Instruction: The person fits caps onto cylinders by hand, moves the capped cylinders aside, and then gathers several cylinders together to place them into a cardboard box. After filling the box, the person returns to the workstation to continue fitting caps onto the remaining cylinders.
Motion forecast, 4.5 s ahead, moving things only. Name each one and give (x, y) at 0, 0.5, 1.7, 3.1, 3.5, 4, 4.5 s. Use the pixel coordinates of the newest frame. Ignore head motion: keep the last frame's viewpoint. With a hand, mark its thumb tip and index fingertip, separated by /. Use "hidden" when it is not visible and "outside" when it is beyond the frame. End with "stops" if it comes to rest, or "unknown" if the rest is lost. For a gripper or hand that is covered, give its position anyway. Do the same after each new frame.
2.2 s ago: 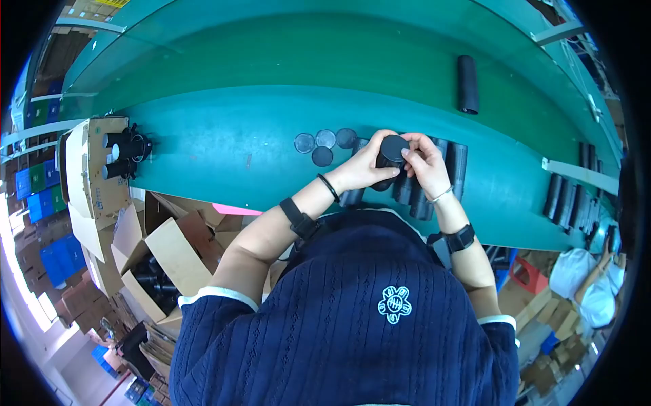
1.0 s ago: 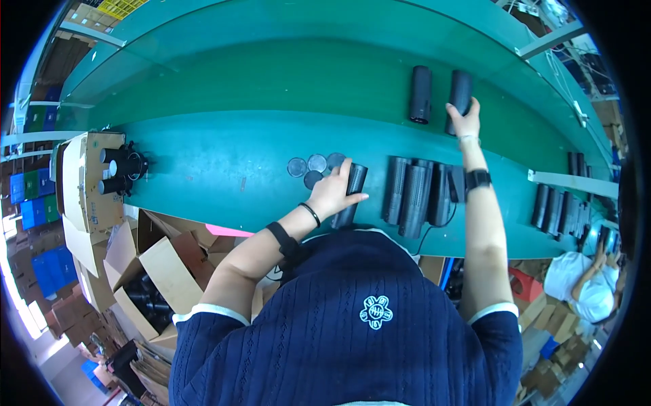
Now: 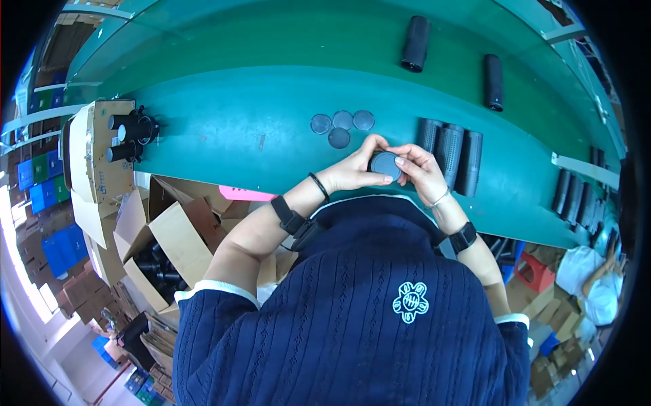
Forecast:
black cylinder: (384, 167) (371, 152) (486, 57) (501, 82) stops
black cylinder: (426, 139) (426, 139) (426, 154) (414, 162) (386, 161) (314, 165) (348, 187)
round black cap: (363, 120) (363, 120) (363, 120) (363, 120) (367, 123) (371, 128) (389, 144)
left hand: (390, 180)/(389, 149) (356, 129)/(378, 116) (423, 139)/(408, 120) (404, 174)/(409, 136) (387, 156)/(388, 125) (313, 135)/(313, 120) (366, 183)/(381, 147)
right hand: (398, 159)/(390, 151) (382, 181)/(385, 132) (458, 84)/(465, 79) (421, 148)/(408, 138) (423, 150)/(412, 137) (378, 135)/(373, 112) (392, 157)/(391, 122)

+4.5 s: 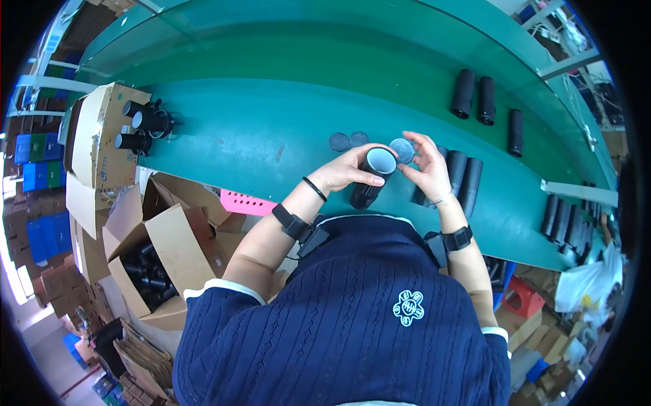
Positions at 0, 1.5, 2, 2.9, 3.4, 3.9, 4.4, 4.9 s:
black cylinder: (372, 178) (381, 173) (384, 173) (398, 176) (394, 166) (394, 166) (403, 171) (403, 171)
round black cap: (402, 151) (407, 197) (408, 193) (420, 190) (426, 170) (418, 163) (412, 165) (412, 165)
left hand: (382, 183)/(394, 155) (385, 194)/(398, 165) (388, 192)/(401, 165) (401, 193)/(407, 162) (401, 186)/(405, 154) (401, 186)/(402, 151) (412, 182)/(409, 155) (412, 181)/(410, 159)
right hand: (401, 166)/(404, 135) (412, 211)/(393, 175) (414, 205)/(396, 172) (425, 204)/(406, 172) (437, 184)/(422, 153) (419, 176)/(417, 149) (411, 183)/(411, 156) (408, 185)/(408, 157)

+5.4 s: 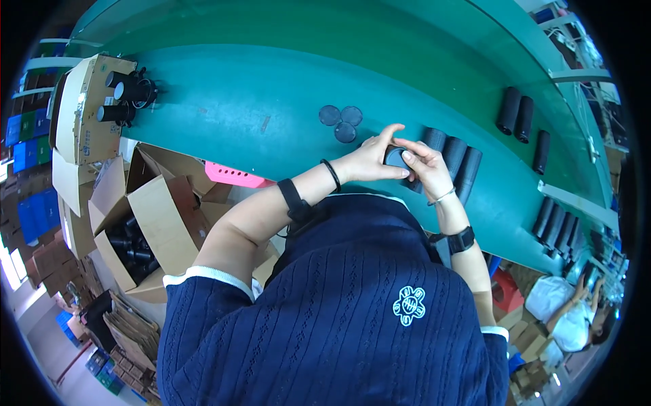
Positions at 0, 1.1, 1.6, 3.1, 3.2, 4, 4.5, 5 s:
black cylinder: (395, 159) (389, 154) (387, 159) (390, 157) (394, 161) (392, 154) (394, 150) (398, 137)
round black cap: (399, 157) (391, 151) (396, 135) (401, 144) (404, 153) (404, 148) (399, 146) (409, 168)
left hand: (404, 176)/(402, 127) (400, 170)/(402, 132) (395, 146)/(401, 129) (402, 160)/(406, 143) (403, 174)/(409, 144) (398, 169)/(402, 139) (400, 169)/(402, 132) (395, 171)/(420, 133)
right hand: (403, 154)/(397, 142) (401, 145)/(392, 138) (418, 140)/(403, 133) (407, 155)/(404, 135) (413, 159)/(406, 139) (396, 167)/(405, 134) (394, 165)/(403, 132) (408, 184)/(411, 149)

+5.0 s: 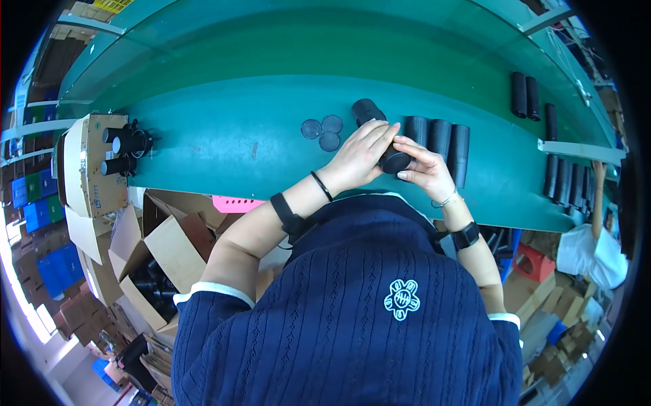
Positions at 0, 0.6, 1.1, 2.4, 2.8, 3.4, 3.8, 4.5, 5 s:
black cylinder: (379, 135) (376, 129) (378, 134) (389, 162) (389, 161) (394, 125) (412, 136) (419, 139) (403, 141)
round black cap: (398, 162) (357, 109) (365, 107) (391, 155) (390, 156) (391, 107) (423, 145) (423, 135) (408, 138)
left hand: (386, 168)/(399, 125) (363, 124)/(368, 101) (372, 129)/(376, 98) (394, 174)/(393, 140) (396, 171)/(393, 145) (398, 120)/(402, 94) (427, 155)/(436, 126) (440, 160)/(436, 119) (412, 159)/(409, 123)
right hand: (401, 178)/(394, 144) (388, 163)/(389, 112) (389, 167)/(397, 120) (397, 157)/(389, 135) (392, 162)/(392, 144) (387, 165)/(392, 122) (390, 140)/(392, 111) (393, 177)/(385, 150) (408, 138)/(404, 115)

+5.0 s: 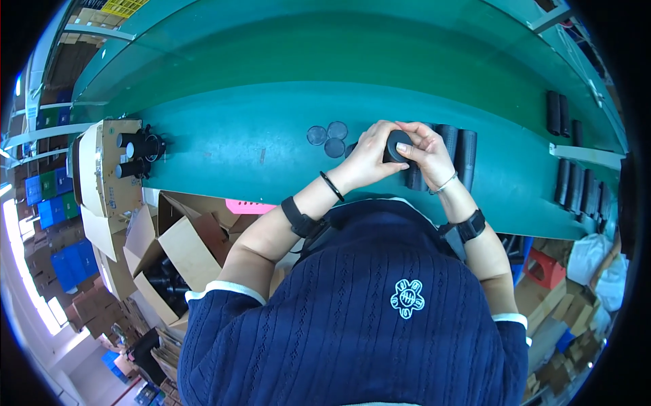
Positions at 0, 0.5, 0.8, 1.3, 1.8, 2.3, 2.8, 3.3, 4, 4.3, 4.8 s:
black cylinder: (395, 148) (388, 151) (385, 144) (378, 153) (357, 159) (340, 162) (292, 173) (281, 187) (343, 178) (346, 163) (365, 166)
round black cap: (400, 145) (394, 147) (390, 141) (390, 145) (387, 153) (390, 157) (368, 132) (365, 131) stops
round black cap: (335, 147) (335, 147) (335, 147) (335, 147) (335, 147) (335, 147) (335, 147) (334, 147) (366, 150) (381, 150) (371, 164)
left hand: (404, 166)/(400, 130) (398, 169)/(394, 131) (397, 163)/(388, 128) (391, 168)/(386, 137) (381, 172)/(378, 142) (368, 175)/(371, 146) (311, 172)/(296, 145) (299, 181)/(291, 156) (354, 195)/(361, 156) (362, 178)/(359, 141) (377, 186)/(374, 149)
right hand: (399, 146)/(396, 122) (397, 149)/(393, 125) (392, 151)/(388, 125) (380, 163)/(383, 131) (392, 158)/(385, 139) (390, 161)/(380, 146) (375, 123)/(366, 112) (340, 137)/(341, 133) (373, 166)/(360, 129) (386, 164)/(377, 128) (383, 178)/(368, 148)

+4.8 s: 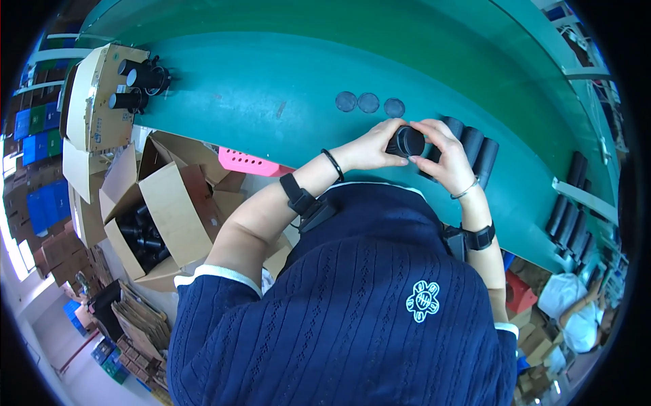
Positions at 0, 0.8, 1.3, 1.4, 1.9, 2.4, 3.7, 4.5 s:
black cylinder: (399, 142) (401, 147) (399, 147) (400, 147) (393, 149) (390, 142) (561, 104) (561, 104)
black cylinder: (444, 140) (444, 140) (444, 140) (444, 140) (444, 140) (444, 140) (449, 140) (501, 99)
round black cap: (411, 141) (415, 145) (412, 144) (412, 144) (396, 147) (393, 126) hidden hidden
left hand: (408, 165)/(411, 128) (416, 162)/(412, 132) (413, 161)/(410, 132) (413, 162)/(411, 134) (403, 162)/(400, 120) (402, 134)/(408, 112) (449, 161)/(454, 131) (469, 109)/(449, 101)
right hand: (419, 159)/(413, 124) (416, 163)/(412, 132) (418, 162)/(410, 131) (417, 162)/(409, 131) (403, 146)/(395, 133) (404, 160)/(404, 127) (465, 137)/(459, 130) (493, 112)/(503, 103)

